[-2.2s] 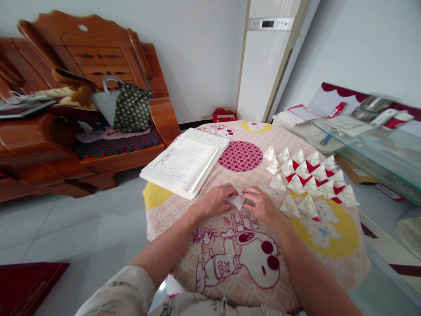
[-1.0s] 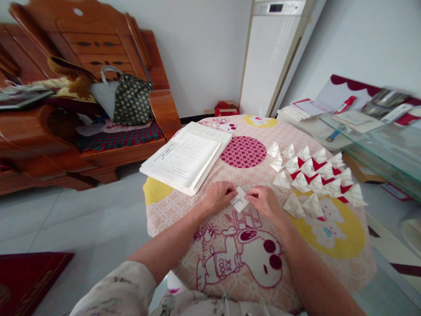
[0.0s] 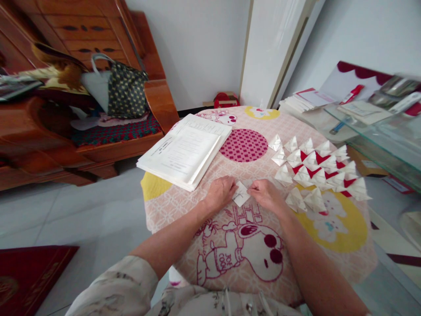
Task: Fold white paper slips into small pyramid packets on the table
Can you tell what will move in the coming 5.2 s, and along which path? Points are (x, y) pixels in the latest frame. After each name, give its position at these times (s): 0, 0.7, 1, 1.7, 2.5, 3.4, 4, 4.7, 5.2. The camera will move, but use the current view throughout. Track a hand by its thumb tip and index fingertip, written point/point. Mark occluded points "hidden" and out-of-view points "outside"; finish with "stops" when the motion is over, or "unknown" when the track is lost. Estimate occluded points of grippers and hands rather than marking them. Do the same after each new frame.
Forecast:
left hand: (235, 186)/(233, 188) (235, 186)/(233, 188) (237, 185)/(233, 188) (238, 187)/(234, 188) (232, 183)/(227, 191) (229, 189)/(226, 190) (231, 189)/(229, 188) (226, 191)/(229, 188) (231, 188)/(229, 185)
right hand: (250, 190)/(250, 196) (251, 191)/(251, 195) (250, 191)/(251, 195) (253, 191)/(253, 195) (242, 191)/(241, 189) (240, 191)/(240, 191) stops

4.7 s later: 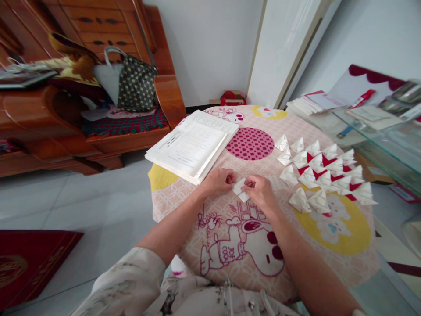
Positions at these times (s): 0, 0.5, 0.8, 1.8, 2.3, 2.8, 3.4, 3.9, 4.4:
folded white paper slip: (241, 190) (242, 191) (244, 190) (250, 185) (249, 187) (248, 188) (247, 183) (247, 184) (249, 192)
left hand: (230, 187)/(234, 184) (235, 185)/(234, 182) (234, 186)/(235, 183) (248, 182)/(248, 177) (245, 179)/(246, 175) (245, 180)/(246, 178) (246, 179)/(240, 178) (246, 179)/(243, 172) (239, 192)/(240, 189)
right hand: (244, 187)/(245, 188) (243, 187)/(244, 187) (251, 189)/(250, 188) (253, 185)/(256, 189) (254, 183)/(258, 194) (253, 184)/(260, 197) (252, 187)/(251, 193) (252, 187)/(254, 195) (254, 187)/(252, 184)

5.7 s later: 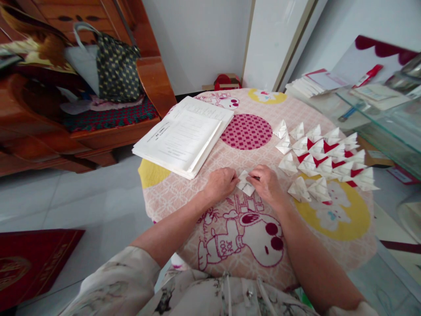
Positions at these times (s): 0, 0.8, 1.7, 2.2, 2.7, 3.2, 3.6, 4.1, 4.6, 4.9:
folded white paper slip: (245, 183) (246, 183) (244, 182) (244, 183) (246, 178) (248, 176) (249, 179) (248, 177) (245, 183) (249, 175)
left hand: (237, 178)/(233, 180) (240, 179)/(244, 166) (228, 181)/(242, 167) (238, 176)/(246, 168) (245, 174)/(245, 176) (250, 172)/(244, 177) (252, 179)/(247, 180) (251, 176)/(249, 179) (251, 169)/(241, 176) (247, 164)/(239, 171)
right hand: (247, 177)/(251, 184) (248, 177)/(250, 181) (248, 177)/(251, 182) (249, 178)/(251, 180) (250, 179)/(248, 167) (251, 177)/(253, 181) (251, 180)/(252, 183) (261, 174)/(262, 180) (251, 176)/(253, 184) (252, 174)/(253, 179)

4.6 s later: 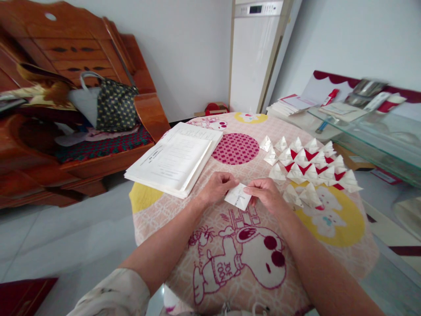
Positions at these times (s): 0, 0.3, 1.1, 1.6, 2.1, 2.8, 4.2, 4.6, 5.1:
folded white paper slip: (238, 196) (241, 187) (245, 179) (246, 177) (241, 187) (235, 178) (236, 196) stops
left hand: (242, 182)/(233, 190) (238, 177)/(231, 185) (239, 180)/(235, 185) (240, 180)/(237, 184) (242, 184)/(238, 187) (235, 176)/(233, 179) (231, 202)/(228, 207) (228, 197)/(228, 202) (228, 195)/(225, 200)
right hand: (243, 188)/(246, 196) (243, 186)/(245, 191) (247, 181)/(247, 183) (249, 180)/(245, 178) (241, 188)/(239, 187) (246, 187)/(247, 189) (245, 204)/(246, 212) (242, 195)/(241, 202) (242, 193)/(237, 188)

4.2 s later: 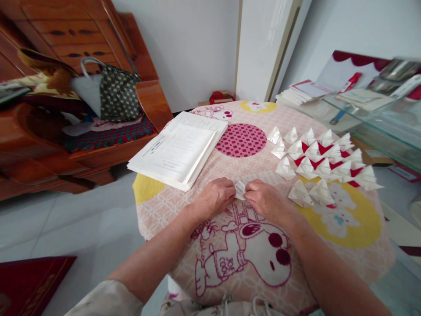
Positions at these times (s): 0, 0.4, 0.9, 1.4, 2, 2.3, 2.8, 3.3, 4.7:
left hand: (234, 196)/(231, 201) (232, 191)/(231, 195) (232, 189)/(229, 194) (232, 189)/(229, 193) (231, 187)/(228, 192) (237, 192)/(244, 197) (238, 194)/(247, 196) stops
right hand: (249, 199)/(250, 207) (247, 190)/(246, 196) (247, 187)/(242, 182) (247, 187)/(242, 184) (246, 187)/(243, 186) (247, 187)/(243, 185) (254, 190)/(250, 185) (252, 189)/(247, 183) (253, 187)/(252, 185)

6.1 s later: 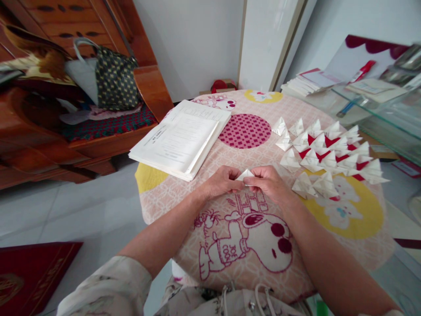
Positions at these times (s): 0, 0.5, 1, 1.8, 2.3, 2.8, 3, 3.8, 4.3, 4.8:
folded white paper slip: (246, 176) (249, 179) (249, 179) (246, 171) (245, 167) stops
left hand: (244, 187)/(239, 189) (241, 188)/(238, 189) (245, 187)/(241, 189) (242, 177)/(237, 183) (241, 163)/(238, 169) (240, 163)/(237, 168) (238, 160)/(236, 167) (242, 171)/(242, 155) (242, 170)/(243, 159) (243, 172)/(245, 159)
right hand: (243, 180)/(250, 187) (247, 181)/(255, 189) (248, 181)/(255, 188) (249, 178)/(253, 184) (247, 174)/(251, 186) (249, 174)/(247, 180) (249, 174)/(248, 181) (254, 173)/(248, 165) (253, 175)/(245, 168) (253, 175)/(245, 168)

